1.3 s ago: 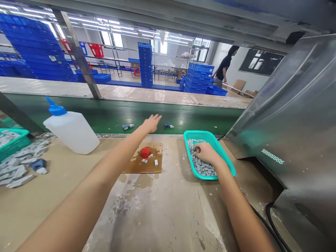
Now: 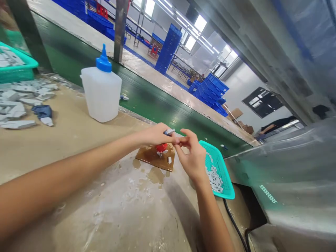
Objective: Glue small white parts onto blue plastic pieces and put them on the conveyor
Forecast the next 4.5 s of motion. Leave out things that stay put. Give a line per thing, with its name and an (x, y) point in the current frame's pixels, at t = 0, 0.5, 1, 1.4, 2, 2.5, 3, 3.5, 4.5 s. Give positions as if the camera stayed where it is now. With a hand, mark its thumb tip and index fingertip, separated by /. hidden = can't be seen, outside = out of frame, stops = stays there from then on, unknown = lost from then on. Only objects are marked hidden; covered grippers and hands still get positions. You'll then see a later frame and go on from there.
blue plastic piece with white tip: (169, 132) (164, 129) (152, 122) (150, 122) (159, 128) (166, 133) (166, 133) (162, 141) (130, 104)
small white plastic part: hidden hidden (165, 145) (166, 144) (164, 145) (174, 138) (175, 136) hidden hidden
left hand: (179, 143)/(170, 145) (174, 139)/(171, 140) (158, 125)/(163, 121) (157, 121)/(159, 119) (162, 128)/(164, 124) (171, 137)/(172, 132) (173, 137)/(176, 131) (171, 140)/(174, 137) (162, 118)/(167, 107)
right hand: (176, 143)/(178, 132) (176, 142)/(170, 144) (170, 147)/(163, 150) (170, 147)/(164, 151) (170, 148)/(163, 152) (175, 141)/(172, 139) (175, 143)/(172, 138) (174, 146)/(167, 144) (202, 171)/(200, 163)

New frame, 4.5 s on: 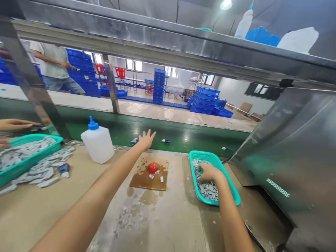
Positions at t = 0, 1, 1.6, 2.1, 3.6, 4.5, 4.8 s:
white glue bottle with blue nozzle: (98, 143) (98, 143) (98, 143) (115, 148) (120, 149) (95, 140) (95, 140)
blue plastic piece with white tip: (166, 141) (140, 166) (65, 147) (99, 144) (106, 140) (105, 150) (141, 149)
small white plastic part: hidden hidden (159, 163) (171, 158) (165, 163) (154, 163) (155, 162)
left hand: (153, 142)/(156, 132) (151, 167)/(150, 171) (96, 151)/(68, 134) (113, 157)/(107, 146) (116, 157)/(113, 145) (107, 153)/(111, 143) (140, 148)/(143, 146)
right hand: (203, 182)/(198, 174) (148, 171)/(139, 174) (161, 165)/(159, 168) (172, 161)/(170, 159) (168, 165)/(164, 164) (158, 165)/(154, 168) (159, 163)/(155, 167)

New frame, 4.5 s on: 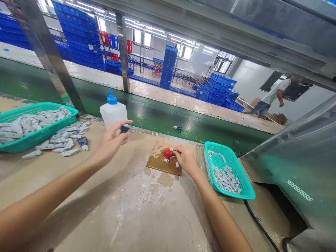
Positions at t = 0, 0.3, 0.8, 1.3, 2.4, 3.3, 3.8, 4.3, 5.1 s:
blue plastic piece with white tip: (124, 129) (159, 134) (165, 147) (166, 148) (151, 127) stops
blue plastic piece with white tip: (178, 128) (178, 128) (178, 128) (178, 128) (146, 120) outside (138, 162) (151, 139) (152, 145)
small white plastic part: hidden hidden hidden hidden hidden hidden (168, 166) (171, 148) (171, 148)
left hand: (129, 133)/(132, 123) (161, 132)/(163, 131) (166, 149)/(169, 147) (171, 148)/(170, 146) (150, 120)/(147, 117) (151, 240)/(130, 234) (155, 168)/(149, 165) (158, 146)/(161, 143) (159, 150)/(160, 150)
right hand: (175, 151)/(171, 153) (177, 150)/(173, 152) (174, 147)/(170, 146) (170, 151)/(167, 149) unknown

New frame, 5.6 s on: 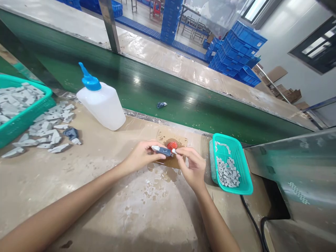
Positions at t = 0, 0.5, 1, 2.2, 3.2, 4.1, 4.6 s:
blue plastic piece with white tip: (163, 150) (163, 153) (178, 145) outside stops
blue plastic piece with white tip: (162, 105) (162, 105) (162, 105) (158, 132) (142, 161) (159, 146) (168, 131)
small white plastic part: hidden hidden hidden (216, 157) (182, 146) (178, 145) (187, 138)
left hand: (166, 155)/(167, 152) (167, 159)/(167, 156) (175, 143)/(178, 138) (169, 122)/(171, 124) (153, 149)/(149, 159) (163, 153)/(161, 146) (177, 142)/(172, 134)
right hand: (179, 154)/(175, 153) (174, 159)/(167, 157) (194, 159)/(189, 151) (217, 164)/(216, 162) (185, 147)/(181, 149) (184, 147)/(177, 149) (189, 142)/(186, 144)

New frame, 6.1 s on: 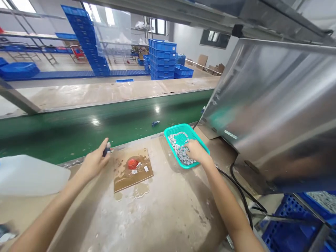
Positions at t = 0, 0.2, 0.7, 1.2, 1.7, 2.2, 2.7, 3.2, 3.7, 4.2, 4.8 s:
blue plastic piece with white tip: (107, 148) (100, 148) (81, 148) stops
blue plastic piece with white tip: (155, 123) (155, 123) (142, 146) (123, 180) (95, 203) (89, 205) (79, 186) (86, 177) (83, 182) (87, 181) (105, 164)
small white plastic part: hidden hidden (187, 142) (152, 174) (141, 174) (129, 175) (130, 162) (129, 162) (114, 168) hidden hidden
left hand: (111, 151)/(108, 139) (109, 140)/(105, 134) (149, 129)/(152, 125) (143, 178)/(143, 177) (135, 186)/(133, 190) (127, 179)/(127, 181) (107, 176)/(103, 168) (111, 171)/(109, 165) (112, 172)/(115, 165) (112, 173)/(115, 164) (115, 162)/(116, 153)
right hand: (184, 150)/(178, 148) (189, 152)/(183, 149) (189, 147)/(185, 146) (157, 172)/(153, 175) (133, 187)/(127, 194) (135, 180)/(123, 185) (135, 162)/(131, 166) (134, 161)/(130, 165) (122, 168)/(115, 171) (122, 176)/(110, 174) (185, 151)/(180, 146)

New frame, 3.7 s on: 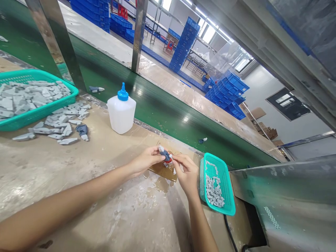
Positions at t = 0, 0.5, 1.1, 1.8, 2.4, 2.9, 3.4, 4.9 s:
blue plastic piece with white tip: (164, 153) (166, 155) (167, 146) (152, 112) stops
blue plastic piece with white tip: (203, 140) (203, 140) (203, 140) (203, 140) (187, 166) (161, 163) (159, 154) (165, 159)
small white plastic part: hidden hidden hidden hidden (192, 168) (181, 162) (173, 157) (169, 161)
left hand: (169, 158)/(169, 151) (169, 158)/(170, 152) (169, 149)/(171, 143) (177, 129)/(179, 121) (194, 182)/(183, 171) (174, 171)/(161, 167) (161, 158)/(163, 151) (168, 163)/(166, 157)
right hand: (175, 160)/(170, 158) (171, 165)/(166, 157) (212, 186)/(208, 177) (212, 184)/(210, 178) (185, 181)/(184, 175) (175, 177)/(166, 176) (176, 160)/(171, 160) (170, 166)/(168, 162)

